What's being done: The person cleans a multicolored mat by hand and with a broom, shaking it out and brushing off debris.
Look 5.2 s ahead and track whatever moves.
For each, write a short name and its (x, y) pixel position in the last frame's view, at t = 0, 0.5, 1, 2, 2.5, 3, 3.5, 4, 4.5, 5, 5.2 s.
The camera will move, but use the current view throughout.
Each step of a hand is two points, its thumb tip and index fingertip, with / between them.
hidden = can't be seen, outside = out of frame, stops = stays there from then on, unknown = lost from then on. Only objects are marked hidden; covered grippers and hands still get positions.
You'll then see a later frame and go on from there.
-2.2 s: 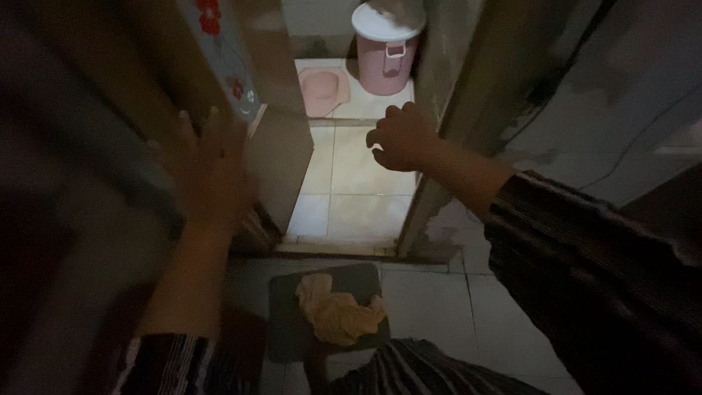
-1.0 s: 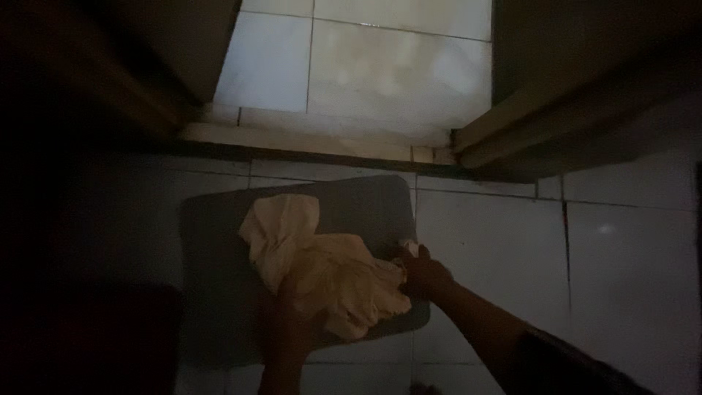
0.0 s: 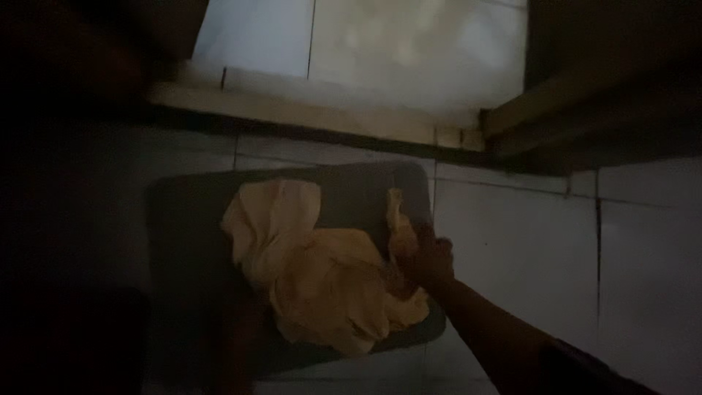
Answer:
yellowish cloth rag: (327, 276) (325, 259) (319, 227) (343, 236) (345, 248) (344, 261) hidden hidden hidden hidden hidden
gray floor mat: (296, 270) (298, 251) (301, 212) (329, 218) (333, 228) (333, 244) hidden hidden hidden hidden hidden
left hand: (281, 273)/(250, 270) (282, 252)/(246, 251) (285, 251)/(253, 245) (264, 256)/(227, 261) (263, 257)/(225, 263) (244, 260)/(201, 272) (288, 315)/(227, 287) (265, 255)/(185, 78) unknown
right hand: (394, 257)/(417, 231) (395, 216)/(405, 197) (384, 216)/(395, 188) (410, 231)/(437, 209) (412, 256)/(439, 241) (406, 255)/(430, 239) (364, 262)/(366, 220) (390, 213)/(437, 146) (520, 75)/outside (534, 42)/outside (548, 47)/outside

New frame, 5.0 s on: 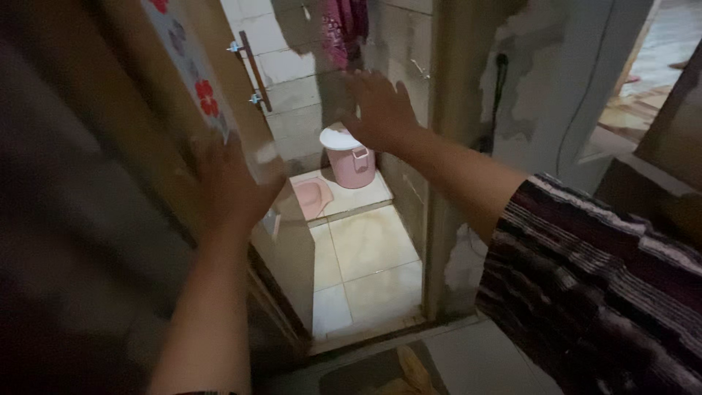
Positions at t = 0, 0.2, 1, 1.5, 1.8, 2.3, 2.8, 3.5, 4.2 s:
left hand: (286, 173)/(230, 127) (277, 186)/(222, 144) (367, 169)/(357, 93) (474, 164)/(465, 79) (467, 158)/(474, 120) (465, 133)/(495, 81) (527, 47)/outside (532, 2)/outside outside
right hand: (340, 117)/(347, 72) (343, 115)/(350, 74) (439, 149)/(425, 89) (598, 189)/(600, 128) (675, 197)/(653, 131) (682, 116)/(676, 31) outside outside outside

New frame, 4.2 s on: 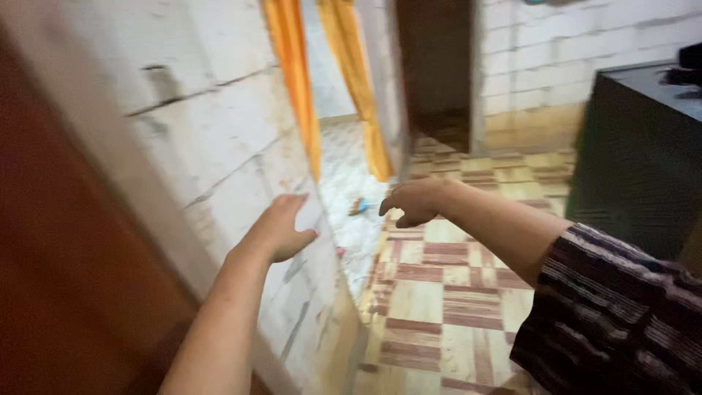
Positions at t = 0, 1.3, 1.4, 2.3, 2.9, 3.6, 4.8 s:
left hand: (314, 234)/(303, 189) (351, 118)/(324, 107) (355, 130)/(329, 115) (329, 146)/(310, 151) (301, 174)/(279, 181) (269, 205)/(257, 215) (275, 253)/(255, 264)
right hand: (401, 226)/(383, 212) (426, 119)/(431, 91) (443, 105)/(454, 81) (373, 136)/(368, 128) (336, 168)/(328, 161) (302, 197)/(291, 191) (279, 250)/(264, 240)

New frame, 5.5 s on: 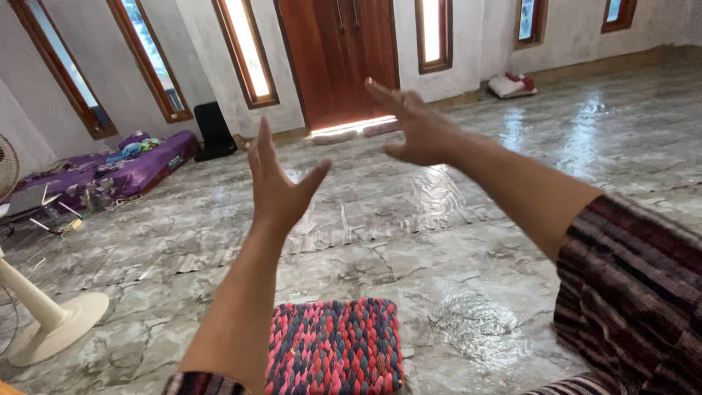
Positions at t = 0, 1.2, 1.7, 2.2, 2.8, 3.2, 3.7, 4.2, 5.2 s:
broom with blue head and white handle: outside outside outside outside outside outside (682, 345) (449, 308) (387, 306)
left hand: (329, 167)/(262, 119) (401, 285)/(352, 241) (560, 326)/(510, 261) (648, 384)/(604, 327) outside/(591, 349) (602, 390)/(563, 327) (494, 340)/(477, 287) (350, 322)/(327, 293) (329, 339)/(306, 311)
right hand: (382, 153)/(369, 78) (460, 292)/(442, 237) (623, 350)/(612, 278) outside outside outside (626, 345)/(635, 353) (452, 300)/(447, 283) (434, 296)/(423, 288)

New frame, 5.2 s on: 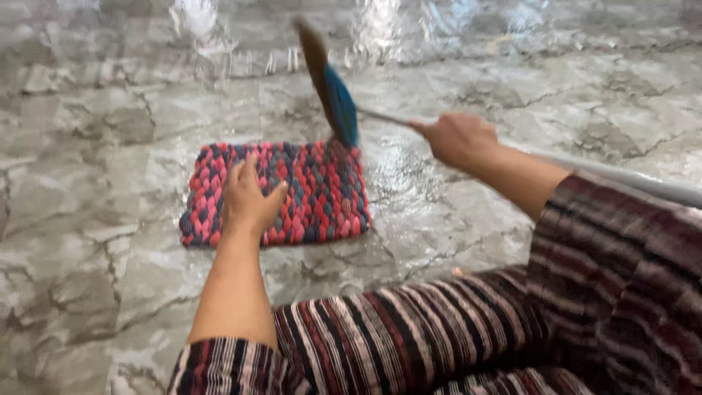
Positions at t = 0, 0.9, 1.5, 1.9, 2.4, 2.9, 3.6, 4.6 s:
broom with blue head and white handle: (422, 127) (317, 154) (317, 156) (356, 137) (432, 131) (437, 149) (448, 135) (426, 151)
left hand: (284, 186)/(249, 153) (291, 201)/(251, 169) (285, 195)/(244, 161) (279, 199)/(241, 167) (293, 199)/(261, 161) (308, 201)/(276, 159) (315, 189)/(286, 147) (312, 193)/(278, 149)
right hand: (420, 134)/(404, 124) (326, 163)/(304, 153) (326, 166)/(302, 156) (368, 148)/(347, 134) (446, 145)/(422, 130) (444, 158)/(419, 147) (450, 140)/(430, 128) (431, 159)/(403, 149)

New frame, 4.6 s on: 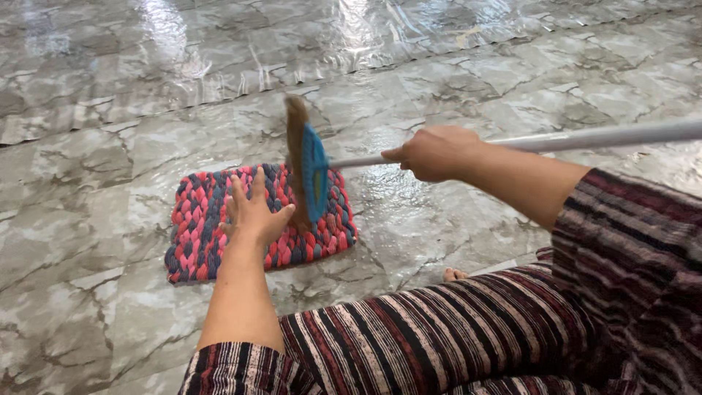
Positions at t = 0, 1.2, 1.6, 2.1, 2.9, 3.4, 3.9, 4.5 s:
multicolored braided mat: (262, 222) (262, 222) (262, 222) (262, 222) (255, 227) (253, 244) (252, 234) (286, 202)
broom with blue head and white handle: (400, 158) (376, 184) (386, 201) (383, 201) (389, 190) (380, 191) (391, 182) (420, 116)
left hand: (294, 210)/(256, 169) (280, 212)/(237, 166) (282, 214)/(242, 168) (288, 209)/(247, 161) (326, 236)/(301, 251) (321, 252)/(309, 266) (317, 242)/(304, 248) (255, 174)/(253, 160)
right hand: (408, 164)/(380, 157) (382, 193)/(369, 181) (393, 210)/(381, 197) (390, 212)/(378, 199) (399, 196)/(383, 188) (393, 192)/(378, 193) (401, 191)/(383, 182) (427, 124)/(426, 120)

